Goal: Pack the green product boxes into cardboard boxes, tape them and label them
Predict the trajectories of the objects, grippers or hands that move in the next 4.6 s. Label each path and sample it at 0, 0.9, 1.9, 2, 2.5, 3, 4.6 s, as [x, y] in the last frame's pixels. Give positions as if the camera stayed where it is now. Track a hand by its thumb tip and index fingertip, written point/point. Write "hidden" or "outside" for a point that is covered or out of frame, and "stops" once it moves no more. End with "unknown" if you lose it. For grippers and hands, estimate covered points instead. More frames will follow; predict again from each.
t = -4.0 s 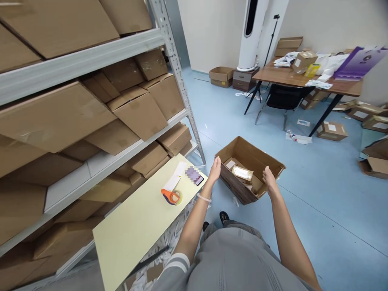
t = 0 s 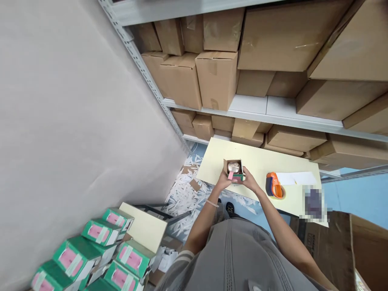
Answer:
green product box: [235, 171] [232, 174] [233, 174] [232, 176] [239, 165] [239, 170] [244, 168]
pink bottle with steel lid: [234, 168] [232, 171] [235, 164] [233, 163] [219, 155] [220, 162] [239, 150]
right hand: [234, 180]/[236, 168] [235, 179]/[236, 165] [234, 177]/[239, 165] [233, 176]/[239, 164] [242, 166]/[246, 167] [244, 165]/[243, 167] [246, 160]/[241, 158]

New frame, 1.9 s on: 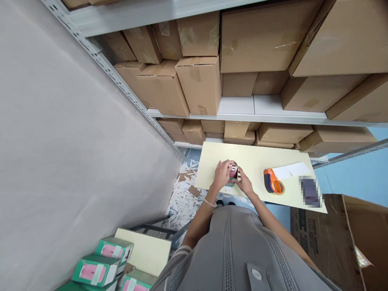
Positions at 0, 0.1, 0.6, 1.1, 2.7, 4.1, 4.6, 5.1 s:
green product box: [232, 178] [231, 180] [236, 167] [238, 174] [244, 178] [244, 178] [244, 178] [236, 170]
pink bottle with steel lid: [233, 170] [232, 169] [216, 165] [218, 172] [235, 156] [237, 162] [248, 174] [269, 176]
left hand: [232, 167]/[236, 164] [230, 162]/[233, 160] [191, 152]/[197, 151] [195, 152]/[202, 152] [222, 152]/[235, 156] [241, 165]/[238, 163] [249, 188]/[242, 172] [239, 187]/[235, 166]
right hand: [233, 181]/[236, 167] [233, 180]/[236, 167] [239, 168]/[244, 168] [242, 167]/[241, 169] [245, 168]/[238, 164] [240, 174]/[234, 182] [247, 173]/[246, 171] [271, 177]/[276, 174]

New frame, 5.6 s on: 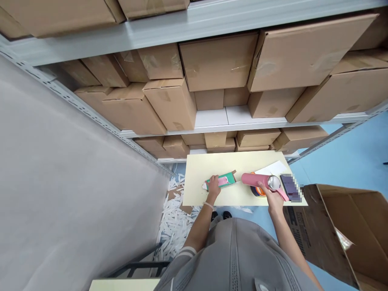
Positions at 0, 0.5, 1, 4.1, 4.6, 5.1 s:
green product box: [221, 181] [218, 186] [217, 184] [190, 160] [192, 163] [192, 163]
pink bottle with steel lid: [260, 181] [233, 181] [218, 180] hidden hidden hidden
left hand: [219, 189]/[220, 178] [224, 193]/[219, 181] [224, 191]/[215, 177] [184, 158]/[183, 156] [172, 193]/[172, 184] [125, 287]/[113, 271]
right hand: [260, 183]/[266, 180] [232, 184]/[236, 176] [218, 187]/[215, 178] [196, 155]/[197, 152] [237, 169]/[234, 162] [199, 182]/[193, 170]

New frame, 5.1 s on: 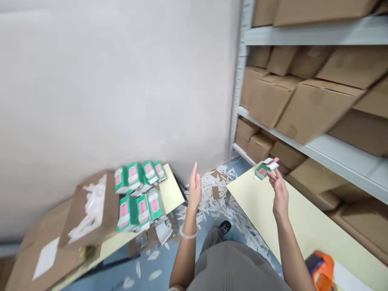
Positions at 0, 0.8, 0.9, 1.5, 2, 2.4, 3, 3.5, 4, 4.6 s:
brown cardboard carton with white label: [42, 255] [42, 255] [42, 255] [42, 255] [38, 252] outside outside outside outside outside
left hand: [198, 175]/[196, 164] outside outside outside outside outside outside outside/[11, 246] [34, 272]/[54, 242] [77, 234]/[87, 218]
right hand: [277, 181]/[275, 170] [108, 258]/[111, 236] [81, 274]/[89, 249] outside/[25, 282] outside/[29, 281] outside outside outside outside outside

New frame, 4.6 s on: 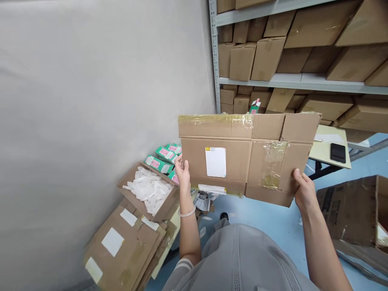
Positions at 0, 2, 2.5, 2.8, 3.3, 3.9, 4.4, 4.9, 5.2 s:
brown cardboard carton with white label: [247, 157] [277, 120] [277, 113] [277, 116] [278, 111] [289, 111] [290, 108] [292, 106] [293, 105]
left hand: [187, 160]/[182, 155] [249, 113]/[246, 114] [253, 115]/[251, 114] [254, 116]/[252, 115] [260, 115]/[255, 111] [270, 118]/[263, 113] [271, 112]/[266, 104] [272, 111]/[269, 102] [272, 109]/[270, 100]

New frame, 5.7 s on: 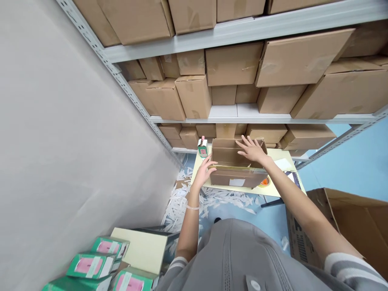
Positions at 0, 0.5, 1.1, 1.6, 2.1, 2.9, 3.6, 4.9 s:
left hand: [216, 168]/[218, 164] [216, 168]/[211, 155] [216, 165]/[212, 156] [215, 166]/[209, 156] [224, 157]/[221, 143] [223, 169]/[225, 160] [218, 167]/[216, 159] [220, 157]/[218, 151]
right hand: [237, 151]/[235, 142] [235, 147]/[233, 138] [254, 163]/[257, 152] [251, 166]/[253, 157] [250, 166]/[254, 155] [252, 166]/[260, 158] [255, 167]/[261, 158] [257, 160]/[264, 152]

